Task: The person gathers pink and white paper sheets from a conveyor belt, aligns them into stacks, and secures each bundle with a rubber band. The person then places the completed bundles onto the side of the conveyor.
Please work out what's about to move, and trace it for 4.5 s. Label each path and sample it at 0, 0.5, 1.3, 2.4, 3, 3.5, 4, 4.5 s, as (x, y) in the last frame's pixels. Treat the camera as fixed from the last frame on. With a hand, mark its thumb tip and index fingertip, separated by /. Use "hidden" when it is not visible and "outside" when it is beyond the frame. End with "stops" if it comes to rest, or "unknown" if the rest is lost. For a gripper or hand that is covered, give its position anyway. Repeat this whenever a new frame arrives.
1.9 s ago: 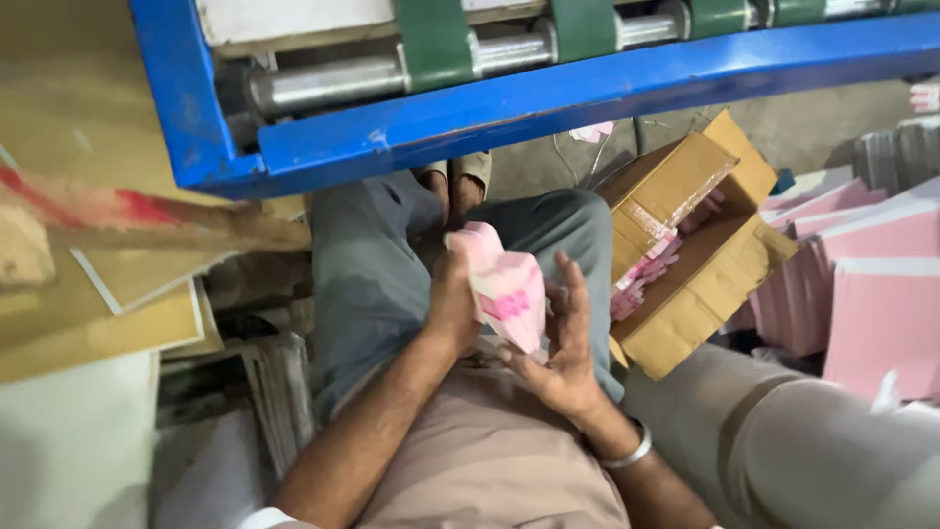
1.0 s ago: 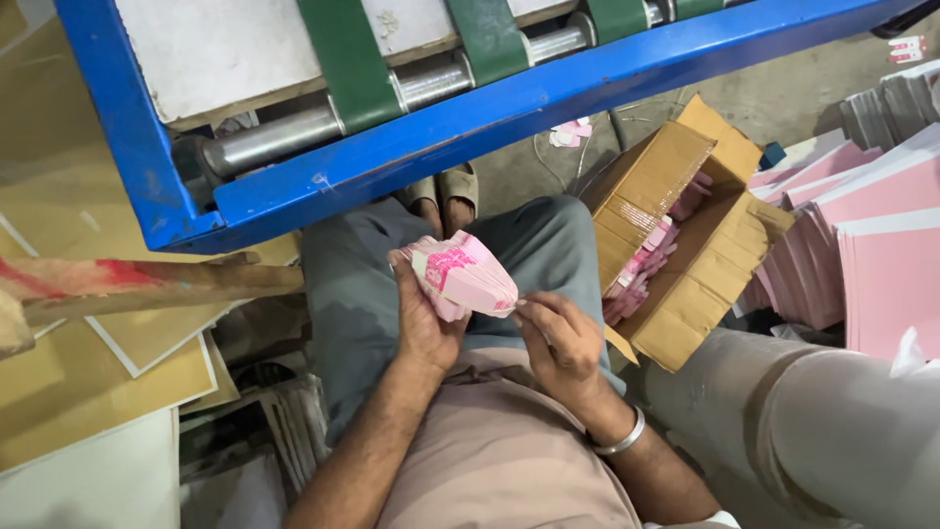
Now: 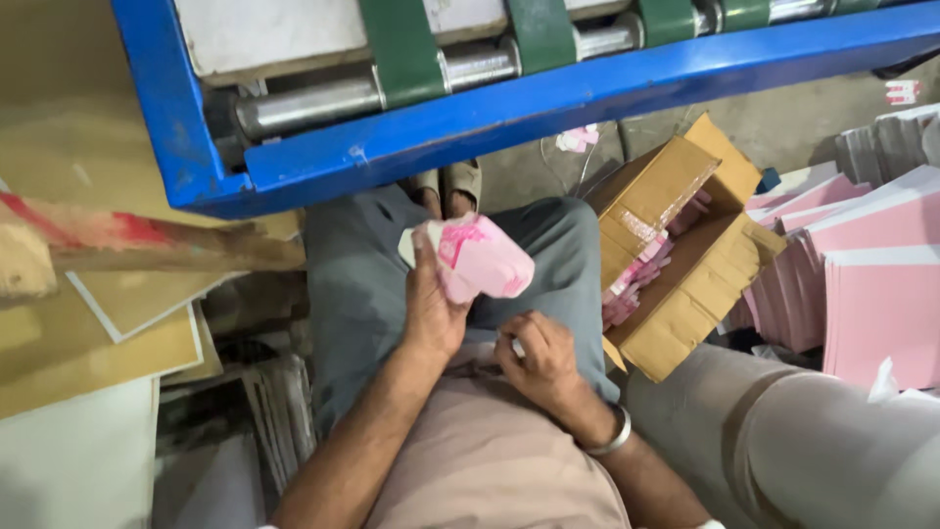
banded bundle of pink and white paper sheets: (473, 259) (490, 298) (529, 293) outside outside outside stops
left hand: (415, 244)/(453, 227) (457, 281)/(474, 257) (517, 295)/(490, 240) (393, 303)/(361, 270) (403, 316)/(370, 292) (461, 356)/(465, 284) (429, 75)/outside (403, 12)/outside
right hand: (510, 335)/(514, 331) (504, 338)/(532, 263) (541, 313)/(543, 271) outside outside outside outside outside

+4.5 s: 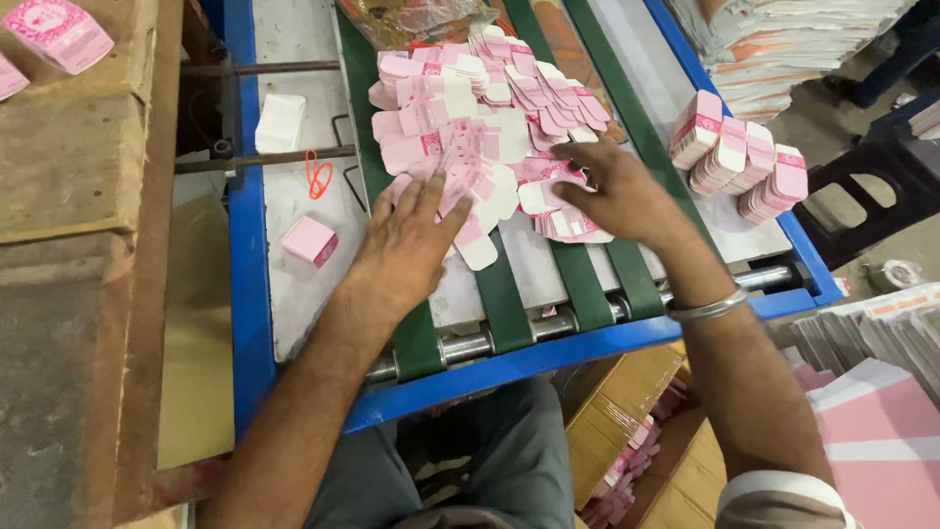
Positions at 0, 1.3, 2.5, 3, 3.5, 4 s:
stack of pink and white paper sheets: (458, 206) (474, 226) (486, 228) (486, 217) (495, 218) (494, 217)
left hand: (436, 266)/(465, 199) (449, 256)/(441, 187) (450, 245)/(442, 209) (448, 235)/(436, 173) (449, 236)/(445, 195) (449, 237)/(445, 197)
right hand: (555, 192)/(554, 154) (462, 244)/(462, 214) (498, 181)/(503, 159) (488, 163)/(490, 166) (460, 160)/(454, 73) (469, 163)/(466, 132)

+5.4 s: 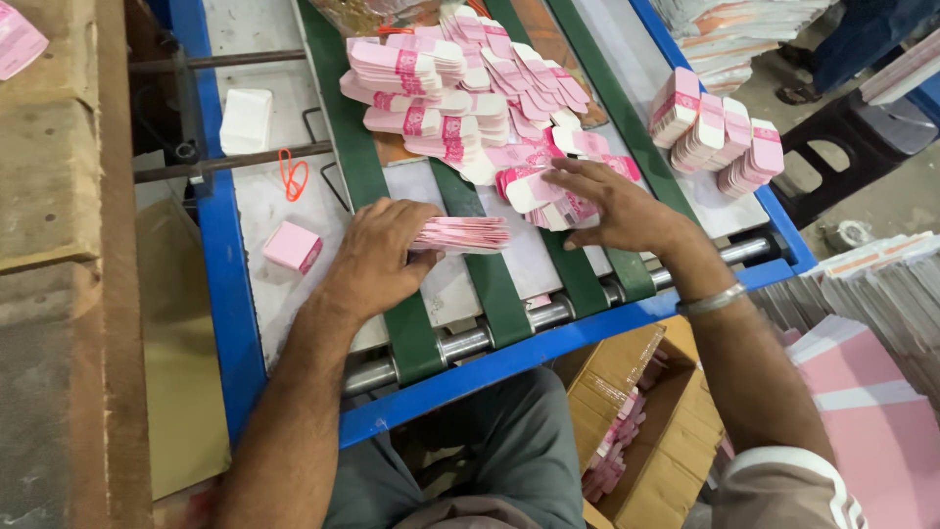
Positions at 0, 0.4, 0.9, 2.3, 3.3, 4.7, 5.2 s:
small bunch of pink and white paper sheets: (546, 194) (546, 191) (543, 181) (471, 205) hidden hidden hidden
left hand: (438, 257)/(439, 218) (435, 256)/(436, 217) (436, 254)/(435, 214) (446, 255)/(434, 187) (454, 267)/(419, 170) (449, 266)/(415, 184) (458, 268)/(430, 199)
right hand: (571, 251)/(547, 175) (559, 234)/(547, 170) (567, 218)/(555, 166) (452, 181)/(447, 169) (477, 250)/(476, 176) (483, 250)/(493, 175) (483, 254)/(493, 198)

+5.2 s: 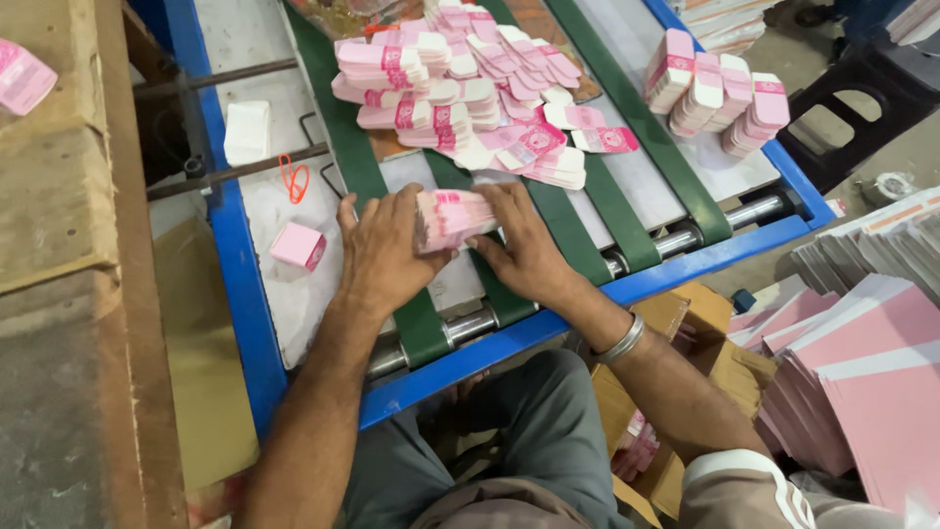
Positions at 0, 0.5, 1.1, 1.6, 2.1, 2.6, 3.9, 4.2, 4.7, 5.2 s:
stack of pink and white paper sheets: (454, 219) (467, 241) (478, 237) (482, 230) (486, 231) (484, 232) (484, 252) (484, 253) (484, 260) (487, 261)
thick bunch of pink and white paper sheets: (391, 62) (391, 62) (391, 62) (373, 50) (372, 53) outside (489, 190) (489, 189) (512, 174) (467, 203)
left hand: (453, 256)/(419, 192) (472, 287)/(445, 207) (469, 278)/(442, 232) (470, 272)/(446, 218) (472, 274)/(446, 219) (471, 275)/(446, 221) (471, 296)/(446, 220) (471, 298)/(448, 218) (466, 297)/(452, 235) (469, 298)/(454, 230)
right hand: (474, 240)/(477, 185) (485, 267)/(490, 217) (423, 104)/(418, 40) (403, 87)/(392, 51) (402, 79)/(398, 56) (419, 25)/outside (519, 215)/(502, 195) (515, 215)/(501, 197) (536, 192)/(525, 167) (492, 225)/(480, 197)

